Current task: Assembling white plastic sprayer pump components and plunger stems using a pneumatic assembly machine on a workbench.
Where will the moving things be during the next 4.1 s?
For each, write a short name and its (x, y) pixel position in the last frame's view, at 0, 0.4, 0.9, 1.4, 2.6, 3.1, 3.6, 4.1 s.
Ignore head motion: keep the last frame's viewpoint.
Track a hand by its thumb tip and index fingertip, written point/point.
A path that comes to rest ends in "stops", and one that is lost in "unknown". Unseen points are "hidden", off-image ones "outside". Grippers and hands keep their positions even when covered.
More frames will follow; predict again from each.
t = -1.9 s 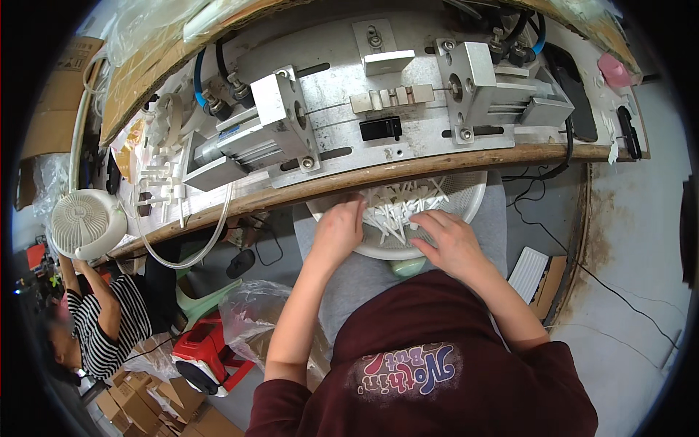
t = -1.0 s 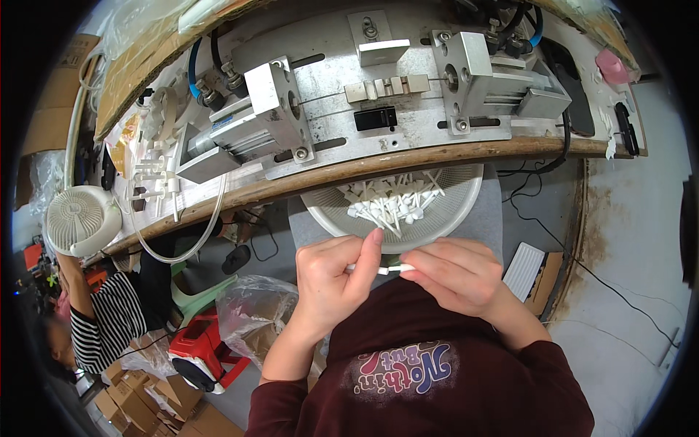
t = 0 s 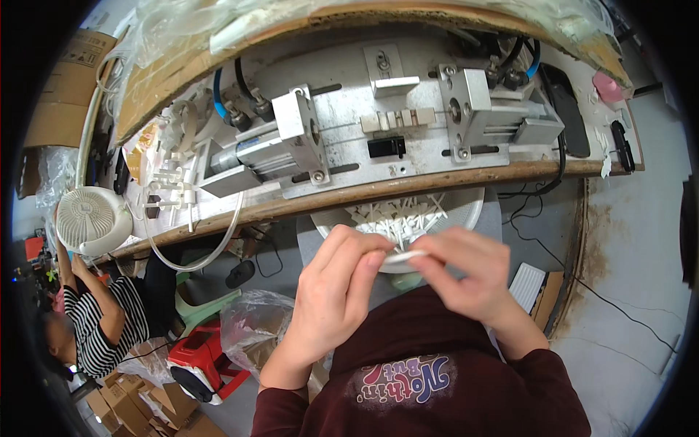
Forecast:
white plastic plunger stem: (400, 257) (379, 165) (382, 122) (389, 159) hidden hidden hidden hidden
left hand: (380, 252)/(384, 243) (391, 208)/(385, 176) (383, 186)/(390, 157) unknown
right hand: (415, 261)/(417, 246) (433, 225)/(430, 195) (394, 266)/(383, 255) (393, 294)/(380, 281) (401, 306)/(385, 289) (448, 417)/(435, 400) outside outside

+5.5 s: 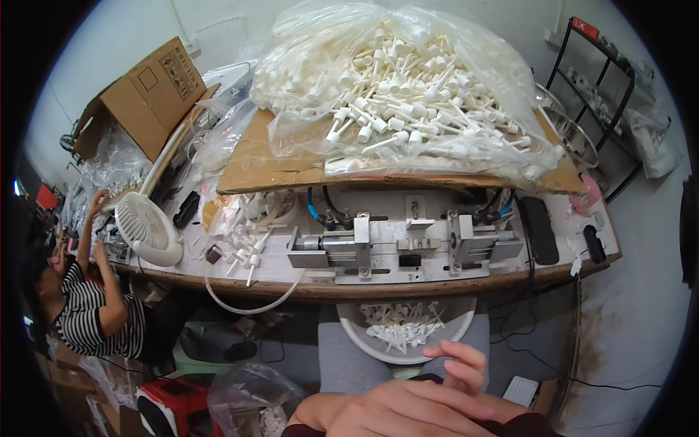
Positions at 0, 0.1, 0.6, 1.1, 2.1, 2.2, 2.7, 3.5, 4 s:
white plastic plunger stem: hidden hidden hidden hidden hidden hidden hidden (410, 270) (407, 246)
white plastic plunger stem: hidden hidden hidden hidden hidden hidden hidden (464, 254) (461, 290)
white plastic plunger stem: hidden hidden hidden hidden hidden hidden (417, 94) (483, 242) (483, 269)
left hand: outside outside outside (458, 417)/outside (393, 357)/(368, 354) (392, 371)/(363, 360) (372, 354)/(366, 348) (414, 306)/(418, 280) (406, 285)/(410, 266)
right hand: (414, 384)/(440, 364) (415, 383)/(442, 367) (429, 392)/(461, 365) (421, 386)/(451, 366) (404, 119)/(400, 93) (397, 124)/(391, 96) (412, 100)/(410, 94) (465, 246)/(457, 232) (472, 274)/(455, 271)

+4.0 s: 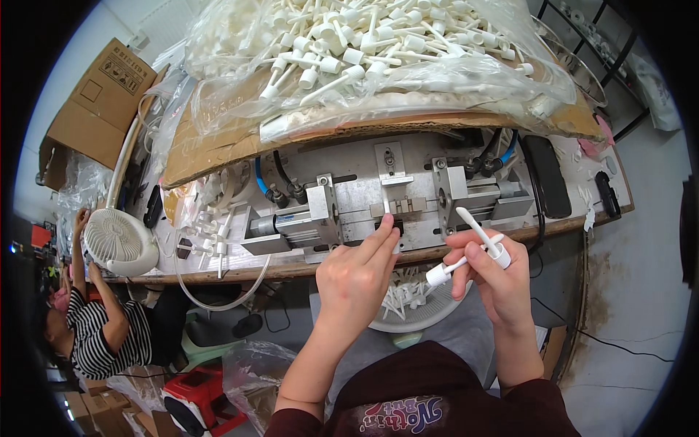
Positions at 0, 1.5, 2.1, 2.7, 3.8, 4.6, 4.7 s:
white plastic plunger stem: (457, 264) (388, 219) hidden hidden hidden hidden hidden
white plastic plunger stem: (484, 237) (468, 248) (381, 228) (387, 205) (383, 209) hidden hidden
white plastic plunger stem: hidden hidden hidden hidden (452, 5) (385, 309) (387, 305)
left hand: (391, 256)/(392, 233) (412, 279)/(411, 248) (384, 268)/(385, 246) (391, 255)/(394, 237) (406, 275)/(383, 225) (382, 280)/(380, 255) (380, 279)/(377, 254)
right hand: (469, 245)/(448, 239) (449, 265)/(423, 278) (442, 113)/(439, 98) (445, 72)/(432, 62) outside (419, 260)/(403, 248) (422, 261)/(407, 248)

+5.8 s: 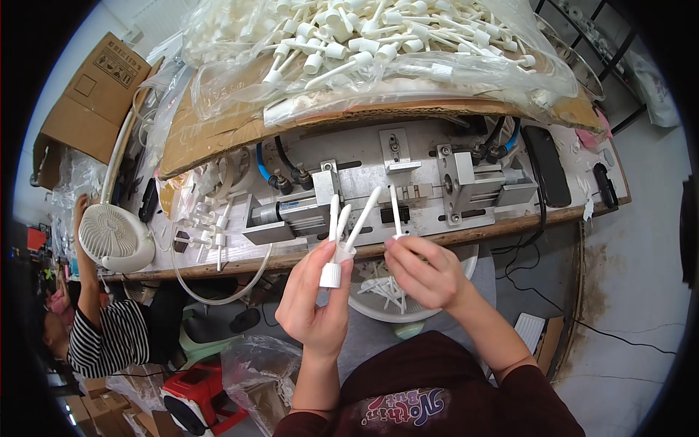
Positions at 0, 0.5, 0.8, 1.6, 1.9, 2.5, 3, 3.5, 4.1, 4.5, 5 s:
white plastic plunger stem: (395, 213) (394, 203) (392, 195) (393, 195) hidden hidden hidden hidden hidden hidden hidden
white plastic plunger stem: (362, 222) (364, 224) (365, 225) (396, 230) (402, 219) (392, 192) hidden hidden hidden hidden hidden
white plastic plunger stem: (332, 241) (334, 242) (335, 243) (363, 247) (355, 247) (344, 244) (405, 217) (394, 193) hidden hidden hidden
white plastic plunger stem: (343, 222) (345, 223) (347, 224) (377, 232) (370, 234) (360, 231) (369, 227) (321, 242) (387, 198) (391, 186) (391, 182)
white plastic plunger stem: hidden hidden hidden hidden hidden hidden hidden hidden hidden (374, 50) outside
right hand: (395, 260)/(393, 257) (397, 241)/(398, 218) (395, 246)/(398, 224) (388, 274)/(388, 245) (404, 259)/(407, 230) (406, 248)/(401, 224) (408, 255)/(411, 231) (413, 251)/(407, 234) (400, 49)/(370, 29) (399, 64)/(372, 47) outside

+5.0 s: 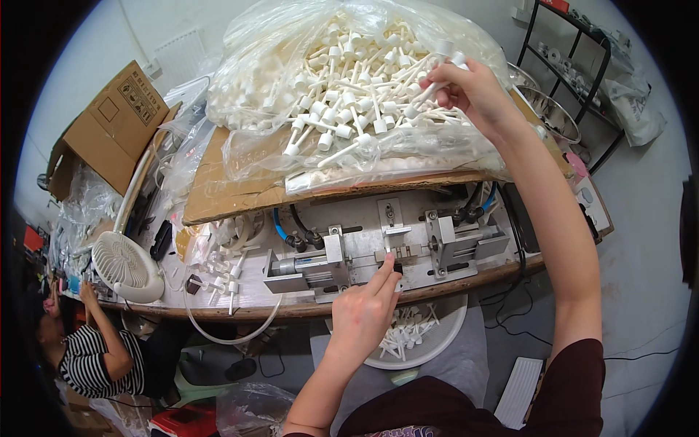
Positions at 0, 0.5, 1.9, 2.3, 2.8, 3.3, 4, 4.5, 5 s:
white plastic plunger stem: (437, 72) (429, 250) (394, 269) (389, 253) (391, 265) hidden hidden hidden hidden
white plastic plunger stem: hidden hidden (445, 284) (452, 285) (413, 298) (389, 252) hidden hidden hidden
white plastic plunger stem: hidden hidden (459, 297) (465, 297) (438, 294) (460, 267) (392, 266) (388, 246) hidden
white plastic plunger stem: (345, 151) (345, 151) (345, 151) (345, 151) (345, 151) (345, 151) (351, 138) (365, 180) (380, 263)
left hand: (396, 294)/(395, 277) (393, 327)/(389, 281) (398, 307)/(392, 286) (398, 295)/(394, 278) (419, 333)/(411, 300) (396, 294)/(396, 275) (339, 142)/(344, 133) (364, 198)/(359, 170) (385, 302)/(386, 281)
right hand: (429, 73)/(428, 75) (424, 253)/(418, 249) (437, 289)/(437, 268) (442, 291)/(445, 272) (424, 309)/(425, 284) (430, 298)/(453, 263) (405, 303)/(403, 287) (397, 295)/(400, 283) (424, 130)/(409, 102)

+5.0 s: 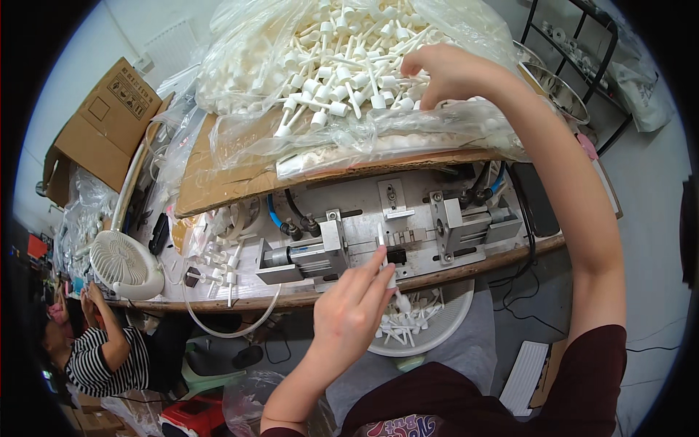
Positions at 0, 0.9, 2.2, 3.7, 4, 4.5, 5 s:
white plastic plunger stem: (383, 249) (396, 233) hidden hidden hidden hidden hidden
white plastic plunger stem: hidden (444, 49) (393, 238) hidden hidden hidden hidden
white plastic plunger stem: hidden hidden (364, 262) (392, 231) (391, 232) hidden hidden
white plastic plunger stem: hidden hidden hidden hidden hidden (391, 257) (393, 240)
bunch of white plunger stems: hidden hidden hidden (433, 60) (468, 52) (426, 220) (469, 241)
left hand: (389, 291)/(390, 269) (407, 288)/(405, 258) (379, 296)/(370, 273) (399, 284)/(400, 266) (412, 281)/(403, 247) (405, 292)/(393, 270) (402, 282)/(401, 264)
right hand: (428, 106)/(411, 77) (455, 62)/(449, 52) (402, 286)/(401, 271) (430, 69)/(427, 53) (444, 62)/(444, 47) (425, 265)/(418, 242) (478, 250)/(475, 224)

